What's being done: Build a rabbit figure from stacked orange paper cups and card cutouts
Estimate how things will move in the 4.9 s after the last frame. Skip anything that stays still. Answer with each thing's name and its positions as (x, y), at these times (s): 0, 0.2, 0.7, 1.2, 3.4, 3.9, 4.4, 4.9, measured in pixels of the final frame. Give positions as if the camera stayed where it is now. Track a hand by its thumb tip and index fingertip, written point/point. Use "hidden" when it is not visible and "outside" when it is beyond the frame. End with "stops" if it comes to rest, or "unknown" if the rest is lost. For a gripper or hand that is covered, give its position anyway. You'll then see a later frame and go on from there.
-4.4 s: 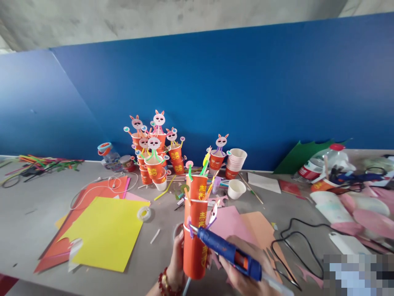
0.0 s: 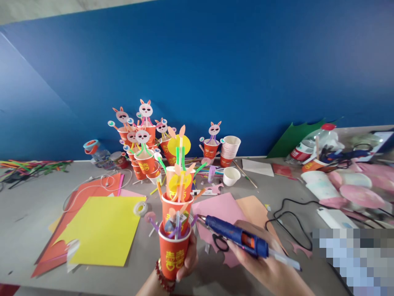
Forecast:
stacked orange cup figure with yellow rabbit head: (177, 220) (178, 222) (179, 223) (179, 223) (181, 217) (193, 214) (194, 206) (191, 200)
blue hot glue gun: (237, 236) (240, 235) (240, 234) (240, 234) (313, 228) (268, 179) stops
left hand: (166, 218)/(195, 241) (159, 220)/(197, 241) (162, 221)/(198, 244) (160, 220)/(197, 244) (170, 222)/(195, 229) (183, 230)/(195, 225) (192, 235)/(185, 209) (195, 226)/(188, 207)
right hand: (231, 238)/(237, 251) (234, 239)/(240, 252) (237, 240)/(240, 249) (238, 240)/(242, 252) (302, 237)/(278, 235) (268, 184)/(269, 179) unknown

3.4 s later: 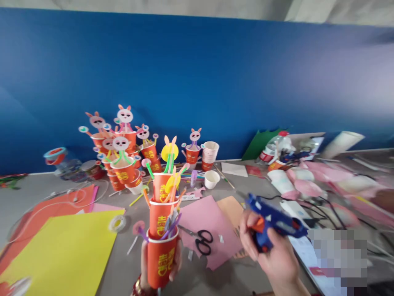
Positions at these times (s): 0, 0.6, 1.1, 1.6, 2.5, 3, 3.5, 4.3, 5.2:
stacked orange cup figure with yellow rabbit head: (163, 226) (176, 221) (177, 213) (174, 207) (172, 213) (172, 214) (173, 215) (168, 213) (75, 193)
blue hot glue gun: (272, 220) (243, 180) (242, 180) stops
left hand: (151, 233)/(178, 236) (165, 239)/(179, 233) (174, 244)/(168, 217) (178, 233)/(171, 215) (177, 244)/(167, 218) (177, 245)/(165, 219) (178, 246)/(166, 219) (170, 243)/(160, 218) (105, 210)/(100, 196)
right hand: (267, 228)/(250, 230) (244, 184)/(244, 180) unknown

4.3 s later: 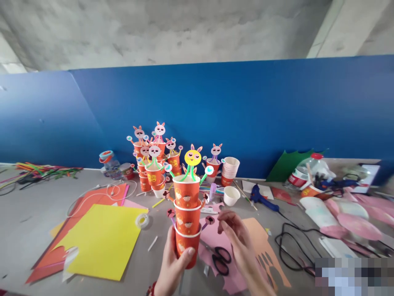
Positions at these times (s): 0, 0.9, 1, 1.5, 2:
stacked orange cup figure with yellow rabbit head: (188, 217) (124, 184) (134, 182) (160, 191) (161, 198)
left hand: (189, 245)/(180, 221) (142, 201)/(138, 190) (152, 203)/(147, 192) (173, 213)/(169, 205) (174, 217)/(169, 207)
right hand: (224, 220)/(221, 221) (201, 246)/(201, 252) (202, 247)/(202, 251) (177, 250)/(179, 246) (178, 246)/(177, 249)

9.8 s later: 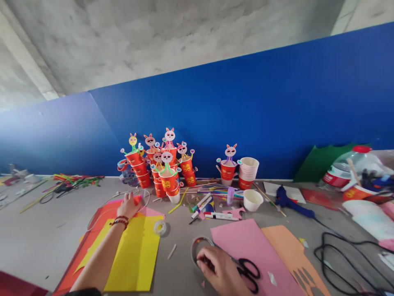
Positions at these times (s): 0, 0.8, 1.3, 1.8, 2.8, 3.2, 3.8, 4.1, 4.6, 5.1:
small clear tape roll: (160, 228) (182, 231) (183, 227) stops
left hand: (140, 200)/(134, 192) (181, 235)/(189, 221) (175, 251)/(173, 254) (184, 211)/(187, 211) (199, 210)/(203, 209) (201, 215)/(205, 214) (194, 220)/(198, 218) (190, 230)/(195, 227) (196, 233)/(201, 229) (196, 219)/(199, 217)
right hand: (202, 261)/(200, 266) (216, 265)/(214, 268) (247, 245)/(248, 251) (253, 243)/(252, 249) (254, 243)/(254, 250) (257, 243)/(258, 252) (255, 242)/(257, 250) (252, 244)/(255, 254) (252, 244)/(253, 253) (253, 243)/(253, 251)

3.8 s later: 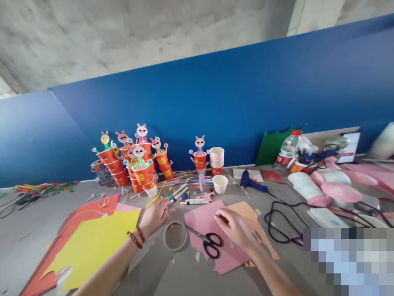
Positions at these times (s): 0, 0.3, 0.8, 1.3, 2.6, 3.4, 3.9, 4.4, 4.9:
pink card scrap: (207, 197) (207, 197) (207, 197) (207, 197) (207, 197) (207, 197) (192, 204) (191, 226) hidden
left hand: (168, 207)/(172, 205) (163, 216)/(168, 214) (170, 219)/(175, 215) (170, 207)/(173, 205) (185, 206)/(187, 202) (205, 202)/(204, 195) (193, 209)/(191, 213) (190, 227)/(192, 230) (165, 212)/(162, 222)
right hand: (218, 216)/(219, 223) (215, 219)/(217, 226) (215, 219)/(216, 226) (216, 218)/(217, 224) (215, 219)/(217, 227) (216, 218)/(218, 226) (213, 217)/(214, 223) (191, 228)/(191, 232) (201, 228)/(197, 231)

